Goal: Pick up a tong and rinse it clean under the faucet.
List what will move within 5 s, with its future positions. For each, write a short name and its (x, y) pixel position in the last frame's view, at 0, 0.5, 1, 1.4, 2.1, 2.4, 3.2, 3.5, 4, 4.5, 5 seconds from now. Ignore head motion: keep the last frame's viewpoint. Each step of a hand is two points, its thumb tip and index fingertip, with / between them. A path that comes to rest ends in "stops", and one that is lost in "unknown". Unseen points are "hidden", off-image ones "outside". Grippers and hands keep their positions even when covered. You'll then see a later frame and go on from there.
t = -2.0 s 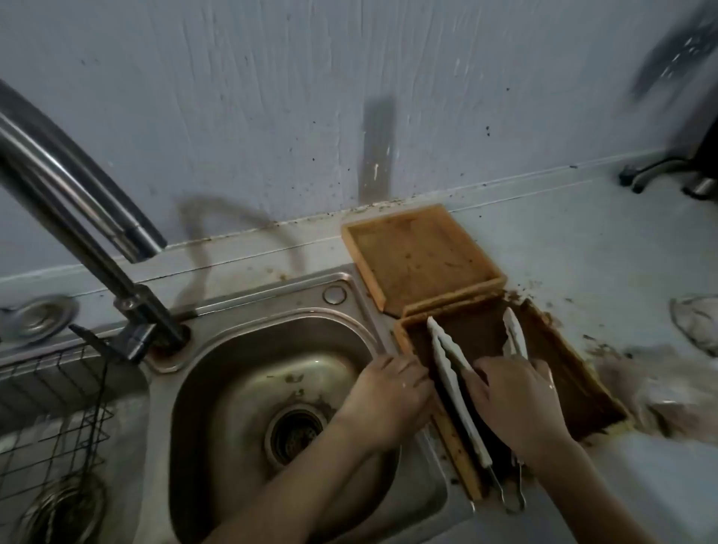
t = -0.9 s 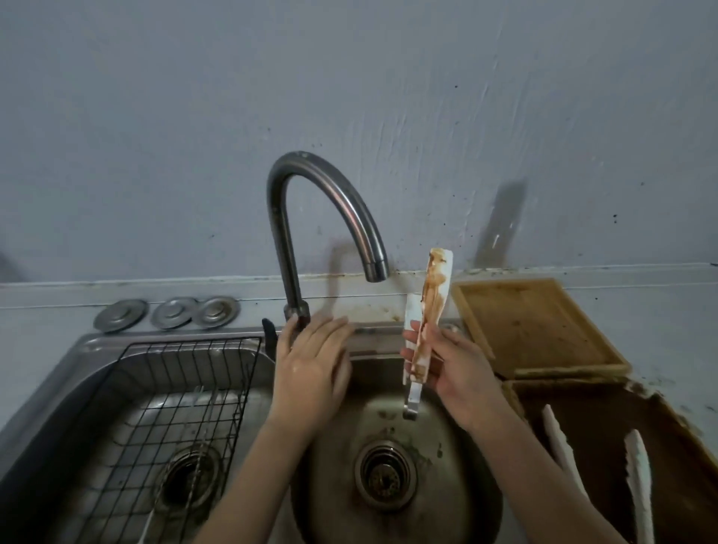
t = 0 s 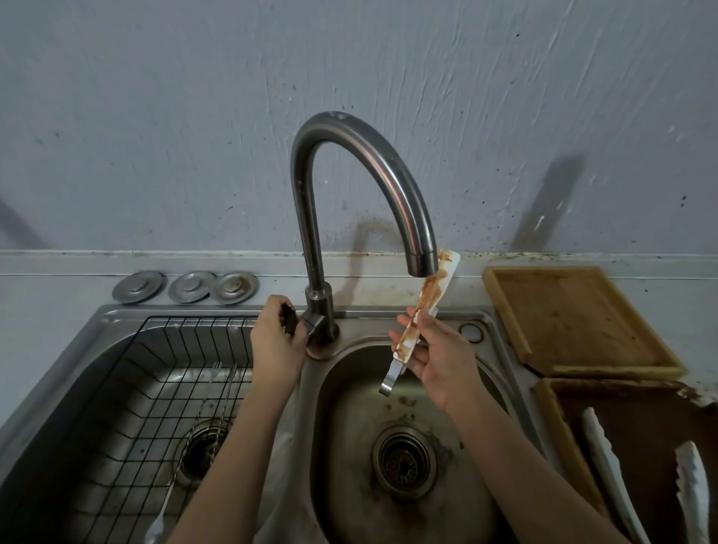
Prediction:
white plastic tongs: (418, 320) (419, 322) (419, 323) (419, 323) (413, 332) (417, 345) (416, 323) (392, 348) (387, 358) (411, 372) (421, 392)
left hand: (302, 319)/(294, 316) (302, 325)/(293, 319) (302, 326)/(293, 322) (299, 329)/(291, 324) (387, 372)/(391, 404) (389, 386)/(393, 419) (379, 386)/(390, 382) (392, 375)/(399, 361) (393, 372)/(401, 367) (389, 364)/(398, 372) (415, 379)/(416, 391)
right hand: (416, 312)/(404, 311) (415, 313)/(402, 313) (417, 314)/(403, 314) (418, 314)/(404, 313) (412, 327)/(399, 325) (393, 364)/(395, 344) (405, 336)/(396, 338) (386, 365)/(383, 366) (388, 355)/(390, 376) (414, 362)/(432, 396) (423, 381)/(446, 414)

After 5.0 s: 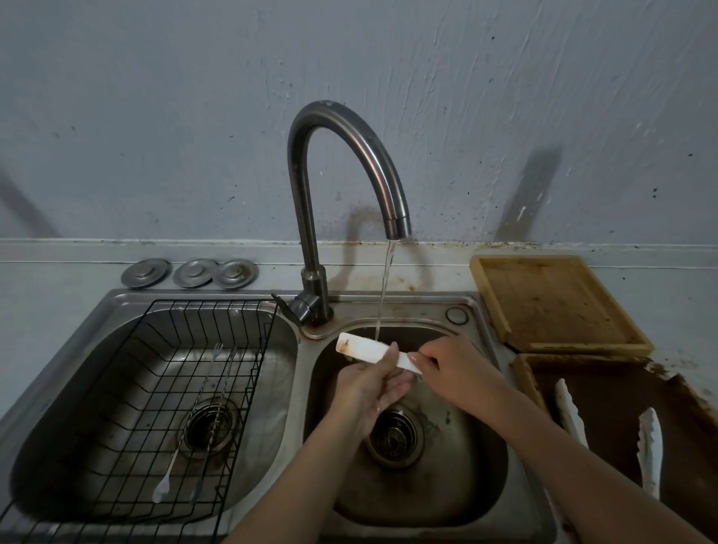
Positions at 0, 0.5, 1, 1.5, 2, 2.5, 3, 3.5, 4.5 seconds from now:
white plastic tongs: (404, 360) (419, 363) (443, 351) (454, 324) (448, 350) (437, 343) (438, 354) stops
left hand: (399, 349)/(400, 362) (355, 336)/(396, 367) (367, 335)/(383, 353) (365, 317)/(375, 324) (389, 354)/(373, 337) (357, 333)/(367, 323) (372, 333)/(370, 324) (381, 352)/(393, 350) (373, 332)/(381, 315)
right hand: (406, 350)/(426, 378) (426, 355)/(444, 384) (437, 361)/(432, 354) (468, 327)/(479, 301) (463, 339)/(465, 352) (447, 341)/(445, 347) (444, 354)/(439, 351) (459, 357)/(454, 353) (448, 351)/(456, 359)

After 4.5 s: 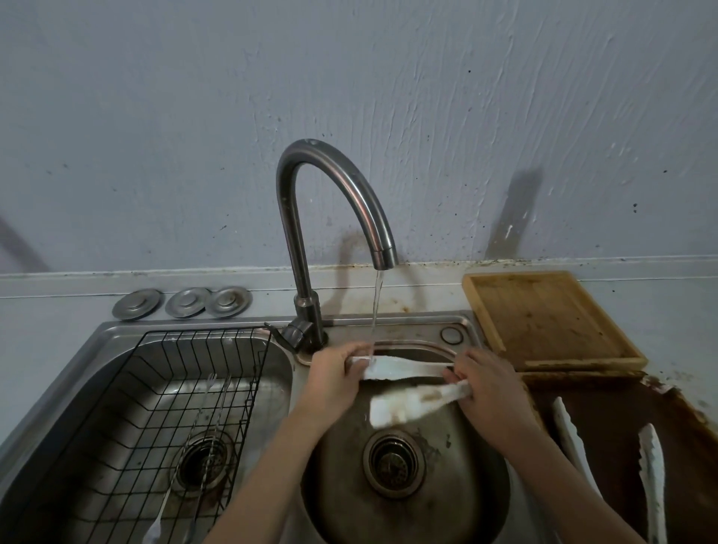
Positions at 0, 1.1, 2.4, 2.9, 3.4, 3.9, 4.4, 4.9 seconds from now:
white plastic tongs: (435, 382) (389, 361) (388, 389) (399, 397) (404, 390) (368, 363) (371, 350) (377, 369)
left hand: (368, 357)/(375, 340) (307, 333)/(333, 336) (390, 364)/(388, 360) (388, 358)/(388, 367) (366, 329)/(366, 325) (343, 371)/(362, 380) (352, 410)/(359, 413) (327, 360)/(336, 381)
right hand: (443, 374)/(452, 383) (407, 374)/(423, 365) (393, 372)/(390, 412) (407, 384)/(404, 421) (407, 375)/(400, 417) (372, 352)/(371, 342) (364, 306)/(361, 300) (368, 382)/(372, 356)

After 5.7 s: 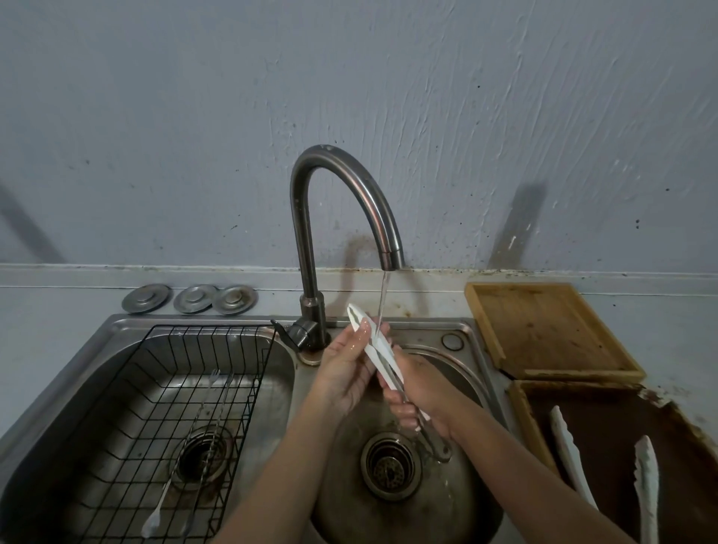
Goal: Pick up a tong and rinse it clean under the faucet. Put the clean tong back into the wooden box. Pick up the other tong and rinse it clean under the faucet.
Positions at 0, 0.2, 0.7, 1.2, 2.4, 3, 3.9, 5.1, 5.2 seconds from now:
white plastic tongs: (394, 376) (398, 390) (387, 398) (402, 390) (441, 440) (552, 334) (537, 333) stops
white plastic tongs: (616, 496) (616, 496) (616, 496) (616, 496) (616, 496) (616, 496) (616, 496) (440, 345) (427, 337)
left hand: (370, 326)/(381, 321) (369, 318)/(377, 332) (319, 346)/(341, 364) (291, 333)/(283, 322) (338, 377)/(290, 342) (489, 371)/(508, 340) (500, 423)/(538, 415) (310, 332)/(283, 298) (300, 330)/(263, 297)
right hand: (388, 340)/(381, 382) (389, 355)/(376, 398) (390, 379)/(384, 415) (409, 377)/(399, 410) (445, 427)/(440, 427) (537, 332)/(567, 334) (576, 414)/(573, 402) (442, 335)/(437, 331) (430, 329)/(426, 322)

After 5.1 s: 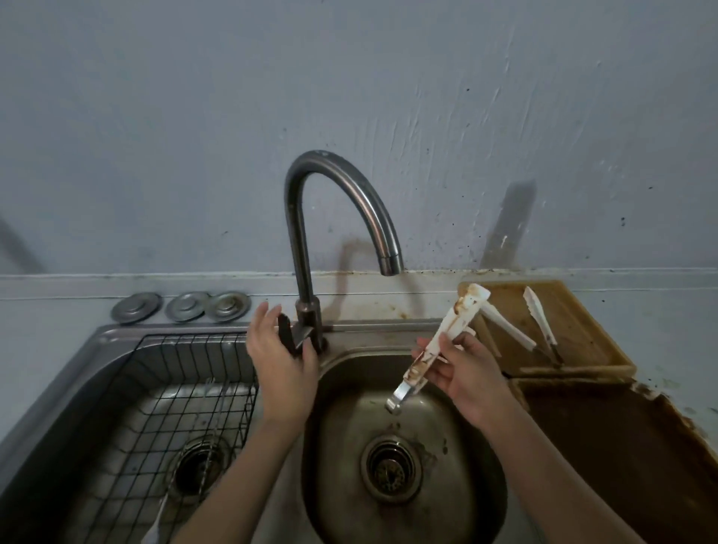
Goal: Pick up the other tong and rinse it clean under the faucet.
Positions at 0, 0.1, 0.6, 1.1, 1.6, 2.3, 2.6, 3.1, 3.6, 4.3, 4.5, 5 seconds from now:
white plastic tongs: (438, 347) (425, 339) (417, 330) (416, 332) (417, 334) (418, 334) (418, 334) (418, 337) (411, 350) (399, 367) (395, 365) (385, 372)
left hand: (307, 338)/(278, 305) (296, 336)/(257, 304) (291, 325)/(288, 321) (288, 332)/(283, 328) (289, 333)/(284, 330) (288, 332)/(285, 330) (288, 333)/(284, 332) (288, 335)/(268, 324) (362, 377)/(373, 398) (362, 388)/(367, 411) (358, 393)/(361, 417) (358, 410)/(359, 427)
right hand: (439, 336)/(433, 333) (427, 331)/(423, 324) (419, 320)/(418, 312) (420, 321)/(418, 311) (418, 325)/(418, 316) (421, 326)/(422, 316) (421, 327)/(421, 317) (421, 328)/(422, 318) (406, 345)/(407, 334) (383, 371)/(378, 364) (382, 371)/(375, 368) (386, 365)/(376, 389)

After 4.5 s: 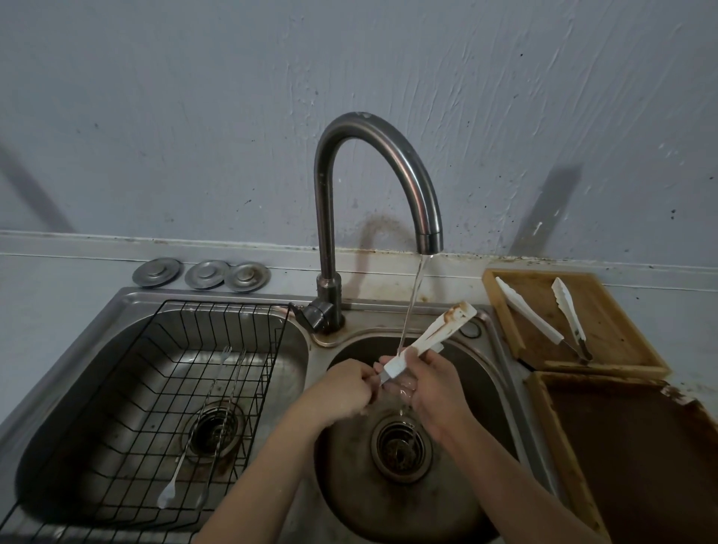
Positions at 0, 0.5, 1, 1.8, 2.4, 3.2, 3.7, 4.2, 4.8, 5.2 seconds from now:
white plastic tongs: (418, 349) (408, 355) (408, 387) (432, 396) (439, 389) (439, 403) (457, 356) (414, 395) (423, 401) (427, 402)
left hand: (378, 374)/(380, 398) (377, 391)/(378, 407) (376, 355)/(398, 377) (369, 356)/(387, 374) (367, 339)/(371, 330) (395, 368)/(395, 358) (358, 344)/(371, 332) (399, 366)/(367, 331) (370, 337)/(373, 338) (385, 338)/(378, 339)
right hand: (403, 353)/(396, 350) (409, 348)/(397, 371) (411, 375)/(416, 403) (436, 386)/(448, 415) (431, 396)/(441, 356) (447, 398)/(453, 432) (464, 392)/(463, 400) (432, 436)/(436, 437) (437, 438)/(438, 445) (437, 436)/(438, 446)

